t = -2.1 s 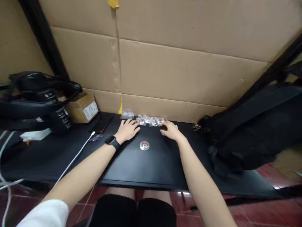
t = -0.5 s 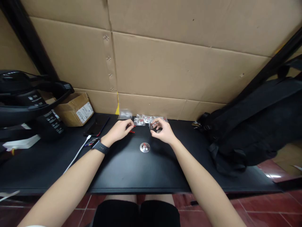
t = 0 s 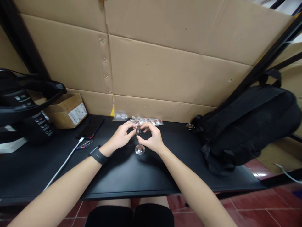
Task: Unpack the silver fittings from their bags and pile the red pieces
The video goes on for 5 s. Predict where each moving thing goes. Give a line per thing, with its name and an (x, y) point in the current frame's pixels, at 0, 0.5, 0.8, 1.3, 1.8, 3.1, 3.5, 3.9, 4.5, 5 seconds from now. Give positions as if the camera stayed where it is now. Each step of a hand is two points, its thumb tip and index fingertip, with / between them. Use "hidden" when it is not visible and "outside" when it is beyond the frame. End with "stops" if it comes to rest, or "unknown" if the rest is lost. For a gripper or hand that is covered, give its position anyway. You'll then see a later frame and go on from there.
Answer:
silver disc fitting: (138, 131) (138, 128) (139, 129) (139, 135) (138, 137) (142, 136) stops
silver disc fitting: hidden hidden hidden hidden hidden (152, 128) (139, 131) stops
small red stem: (135, 128) (136, 129) (138, 130) (140, 133) (140, 135) (142, 133) hidden hidden hidden hidden
small red stem: hidden hidden hidden hidden hidden (133, 130) (137, 130) stops
left hand: (138, 130)/(138, 131) (136, 131)/(137, 131) (137, 130)/(137, 130) (139, 134)/(141, 131) (137, 139)/(140, 135) (132, 130)/(132, 131) (138, 131)/(139, 132) (138, 132)/(139, 131) (138, 132)/(138, 132) (137, 130)/(137, 130)
right hand: (139, 136)/(141, 130) (138, 136)/(141, 131) (139, 132)/(139, 133) (142, 133)/(141, 134) (142, 133)/(142, 135) (150, 132)/(150, 127) (139, 136)/(140, 129) (138, 135)/(141, 130) (140, 131)/(140, 131) (141, 131)/(140, 132)

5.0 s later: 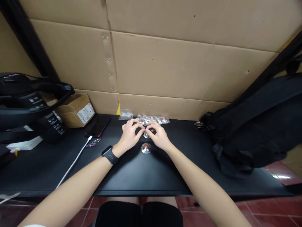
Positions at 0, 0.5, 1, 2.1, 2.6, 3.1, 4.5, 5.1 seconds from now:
silver disc fitting: (147, 135) (147, 135) (147, 133) (145, 130) (145, 133) (145, 132) (158, 130) (154, 134)
silver disc fitting: (145, 129) (144, 133) (141, 130) (142, 130) (143, 133) (144, 132) (156, 130) (153, 134)
small clear plastic bag: (126, 114) (126, 114) (126, 114) (126, 114) (126, 114) (126, 114) (148, 131) (148, 131)
left hand: (143, 129)/(143, 129) (146, 134)/(146, 133) (139, 128)/(139, 130) (142, 128)/(140, 129) (142, 132)/(142, 134) (129, 121)/(129, 121) (147, 139)/(149, 139) (148, 139)/(150, 140)
right hand: (146, 130)/(146, 131) (148, 130)/(147, 131) (148, 132)/(148, 133) (143, 137)/(144, 126) (143, 139)/(141, 131) (141, 138)/(140, 128) (155, 137)/(154, 126) (152, 141)/(155, 136)

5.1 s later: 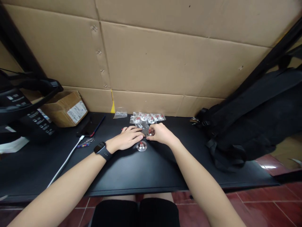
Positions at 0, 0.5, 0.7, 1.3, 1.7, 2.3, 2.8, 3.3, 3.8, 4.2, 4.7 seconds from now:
silver disc fitting: (150, 132) (148, 131) (147, 132) (146, 128) (143, 128) (142, 128) (141, 128) hidden hidden hidden hidden
silver disc fitting: (149, 132) (147, 131) (146, 132) (145, 128) (143, 128) (142, 128) (141, 128) hidden hidden hidden hidden
silver disc fitting: (160, 131) (160, 131) (160, 131) (160, 131) (160, 131) (160, 131) (160, 131) (160, 131) (158, 130) (157, 131) (154, 135)
small red stem: (126, 130) (126, 130) (126, 130) (126, 130) (126, 130) (126, 130) (126, 130) (126, 130) (126, 130) (130, 129) (134, 132)
small clear plastic bag: (143, 129) (143, 131) (144, 132) (146, 132) (144, 128) (143, 128) (142, 128) (165, 119) (162, 119) stops
left hand: (142, 137)/(146, 138) (143, 140)/(145, 140) (142, 140)/(144, 140) (134, 136)/(142, 131) (138, 131)/(138, 133) (137, 133)/(141, 124) (137, 127)/(138, 120) (125, 123)/(126, 121) (124, 129)/(125, 130) (129, 128)/(128, 130) (134, 132)/(133, 133)
right hand: (148, 139)/(150, 134) (146, 136)/(146, 131) (146, 136)/(145, 133) (145, 130)/(145, 128) (148, 131)/(150, 131) (146, 134)/(143, 130) (144, 131)/(143, 125) (167, 121)/(167, 118) (156, 134)/(155, 128) (158, 135)/(154, 129) (154, 140)/(150, 133)

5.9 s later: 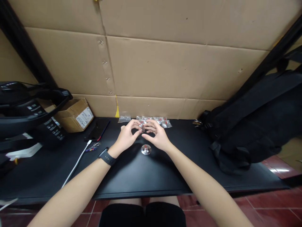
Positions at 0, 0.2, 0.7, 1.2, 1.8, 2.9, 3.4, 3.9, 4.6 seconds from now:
silver disc with red stem: (146, 149) (146, 149) (146, 149) (146, 149) (146, 149) (145, 150) (147, 130) stops
silver disc fitting: (143, 129) (143, 128) (143, 129) (143, 130) (143, 131) (140, 134) (143, 131) stops
right hand: (143, 136)/(146, 122) (143, 137)/(146, 123) (143, 137)/(145, 125) (143, 136)/(146, 127) (145, 130)/(144, 131) (146, 152)/(145, 149) (148, 130)/(149, 131) (145, 131)/(147, 131) (144, 139)/(144, 128)

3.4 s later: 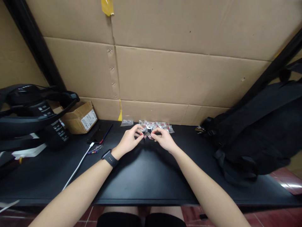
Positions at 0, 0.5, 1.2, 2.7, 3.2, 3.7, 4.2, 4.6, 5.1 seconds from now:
silver disc with red stem: (150, 135) (147, 136) (148, 136) (160, 143) (158, 143) (158, 145) (157, 148) (153, 146) (152, 142)
silver disc fitting: (145, 136) (146, 136) (147, 136) (159, 143) (157, 144) (157, 145) (156, 148) (152, 147) (151, 142)
small clear plastic bag: (127, 122) (127, 122) (127, 122) (151, 140) (150, 141) (150, 140) (151, 141) stops
left hand: (143, 136)/(144, 131) (144, 135)/(143, 128) (144, 136)/(143, 128) (151, 162)/(158, 151) (151, 160)/(155, 154) (152, 159)/(155, 154) (152, 159)/(155, 154) (151, 161)/(155, 155) (148, 162)/(154, 154)
right hand: (150, 135)/(152, 136) (148, 135)/(150, 136) (146, 144)/(146, 133) (160, 154)/(158, 143) (156, 152)/(157, 145) (157, 152)/(159, 147) (159, 154)/(160, 150) (158, 151)/(158, 151) (151, 145)/(153, 141)

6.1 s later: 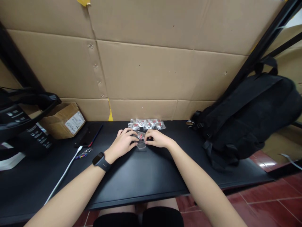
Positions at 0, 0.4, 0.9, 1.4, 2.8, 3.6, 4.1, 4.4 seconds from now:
small clear plastic bag: (141, 141) (141, 136) (139, 136) (140, 136) (140, 132) stops
left hand: (138, 144)/(140, 142) (136, 138)/(134, 141) (132, 140)/(137, 131) (134, 136)/(135, 128) (136, 142)/(139, 135) (135, 142)/(138, 134) (138, 144)/(140, 135) (138, 144)/(139, 135)
right hand: (146, 143)/(145, 143) (148, 138)/(149, 139) (143, 141)/(139, 135) (141, 143)/(139, 135) (144, 142)/(141, 134) stops

